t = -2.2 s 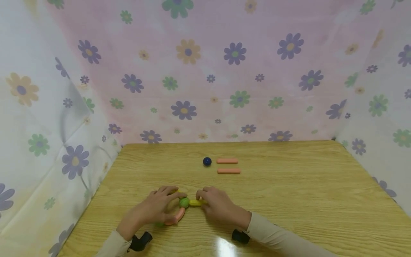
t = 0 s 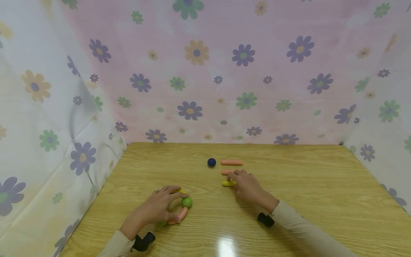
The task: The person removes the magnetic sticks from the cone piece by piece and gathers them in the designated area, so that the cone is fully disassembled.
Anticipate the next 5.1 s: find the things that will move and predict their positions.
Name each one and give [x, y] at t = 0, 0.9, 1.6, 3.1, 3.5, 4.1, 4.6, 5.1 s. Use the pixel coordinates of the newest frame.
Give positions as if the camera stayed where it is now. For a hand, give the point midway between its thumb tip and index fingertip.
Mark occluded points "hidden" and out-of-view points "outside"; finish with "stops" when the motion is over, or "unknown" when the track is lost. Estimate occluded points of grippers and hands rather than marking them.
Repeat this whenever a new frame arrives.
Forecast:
curved orange magnetic stick: [180, 217] [183, 215] [186, 211] [188, 202] [187, 201] [193, 198] [204, 202] [213, 207]
green magnetic ball: [162, 223] [166, 223] [173, 223] [197, 217] [198, 216] [197, 214] [202, 215] [202, 216]
green magnetic ball: [187, 203] [187, 199] [184, 195] [177, 201] [176, 201] [171, 200] [168, 197] [161, 197]
curved yellow magnetic stick: hidden hidden [162, 222] [188, 233] [189, 233] [187, 230] stops
dark blue magnetic ball: hidden hidden hidden [170, 231] [171, 231] [170, 229] [174, 223] [173, 220]
curved yellow magnetic stick: [181, 191] [178, 191] hidden [166, 220] [166, 221] [163, 219] [165, 215] [161, 214]
left hand: [188, 207] [189, 205] [185, 199] [183, 203] [183, 204] [178, 202] [175, 199] [169, 199]
right hand: [234, 184] [236, 183] [225, 187] [189, 202] [187, 202] [193, 196] [204, 201] [216, 211]

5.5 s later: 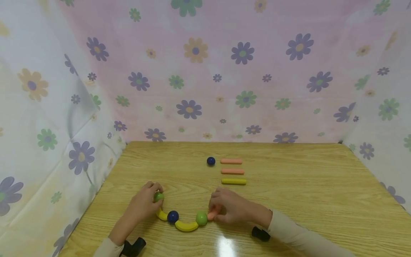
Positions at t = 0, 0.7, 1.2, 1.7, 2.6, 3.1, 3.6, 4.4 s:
curved orange magnetic stick: [215, 212] [215, 217] [216, 217] [222, 210] [248, 186] [258, 171] [262, 164] [258, 163]
curved yellow magnetic stick: [186, 227] [189, 229] [195, 224] [196, 223] [196, 223] [196, 223] [196, 223] [191, 223]
left hand: [167, 198] [204, 225] [205, 222] [205, 222] [204, 221] [204, 222] [204, 221] [200, 220]
right hand: [216, 218] [215, 220] [217, 219] [222, 212] [247, 187] [259, 172] [261, 164] [265, 162]

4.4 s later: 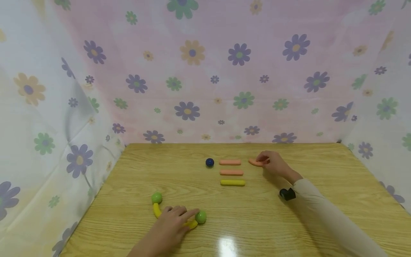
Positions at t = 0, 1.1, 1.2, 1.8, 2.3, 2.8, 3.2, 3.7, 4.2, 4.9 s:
green magnetic ball: [200, 217] [200, 214] [199, 213] [200, 214] [200, 213] [201, 211] [206, 203] [204, 187] [200, 171] [195, 161]
left hand: [199, 222] [185, 226] stops
right hand: [264, 163] [232, 194] [228, 200] [206, 216] [201, 217] [202, 215] [207, 204] [205, 189] [200, 173] [195, 162]

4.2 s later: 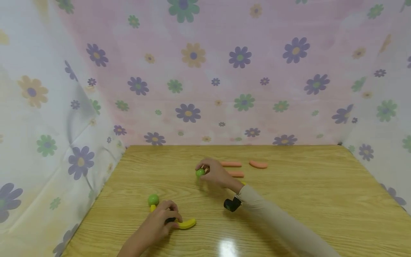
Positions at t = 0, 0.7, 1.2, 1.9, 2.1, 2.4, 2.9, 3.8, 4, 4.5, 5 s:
green magnetic ball: [200, 173] [195, 162] [195, 162] [197, 164] stops
curved yellow magnetic stick: [153, 208] [153, 208] [153, 208] [153, 208] [153, 208] [153, 208] [153, 208] [158, 216] [159, 218] [160, 218] [164, 218]
left hand: [184, 227] [184, 227] [184, 227] [184, 227] [184, 227] [184, 227] [184, 226] [177, 223] [174, 221] [176, 221] [180, 221]
right hand: [201, 174] [196, 164] [197, 164] [199, 165] [199, 165] [200, 165] [201, 162] [200, 195] [199, 204] [195, 223] [196, 223]

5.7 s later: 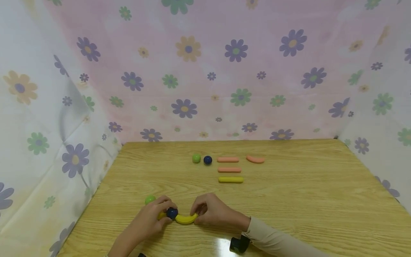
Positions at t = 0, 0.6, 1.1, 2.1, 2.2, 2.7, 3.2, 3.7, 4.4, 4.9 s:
green magnetic ball: [150, 201] [154, 199] [153, 199] [153, 200] [153, 200] [153, 200] [153, 200] [153, 200] [157, 200] [158, 205]
curved yellow magnetic stick: [186, 220] [190, 220] [205, 214] [241, 192] [245, 188] [255, 175] [257, 172] stops
right hand: [195, 220] [199, 220] [214, 213] [252, 191] [256, 188] [265, 176] [267, 172] [266, 171] [267, 169] [263, 166]

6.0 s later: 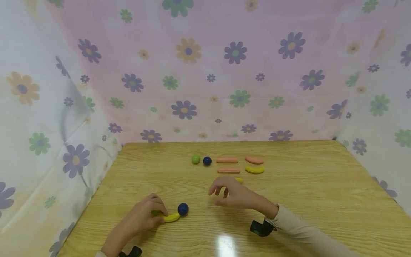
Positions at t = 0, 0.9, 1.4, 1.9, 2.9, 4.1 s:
dark blue magnetic ball: [183, 209] [186, 210] [186, 209] [187, 210] [202, 187] [207, 172]
right hand: [216, 199] [189, 213] [187, 212] [187, 213] [203, 190] [208, 173]

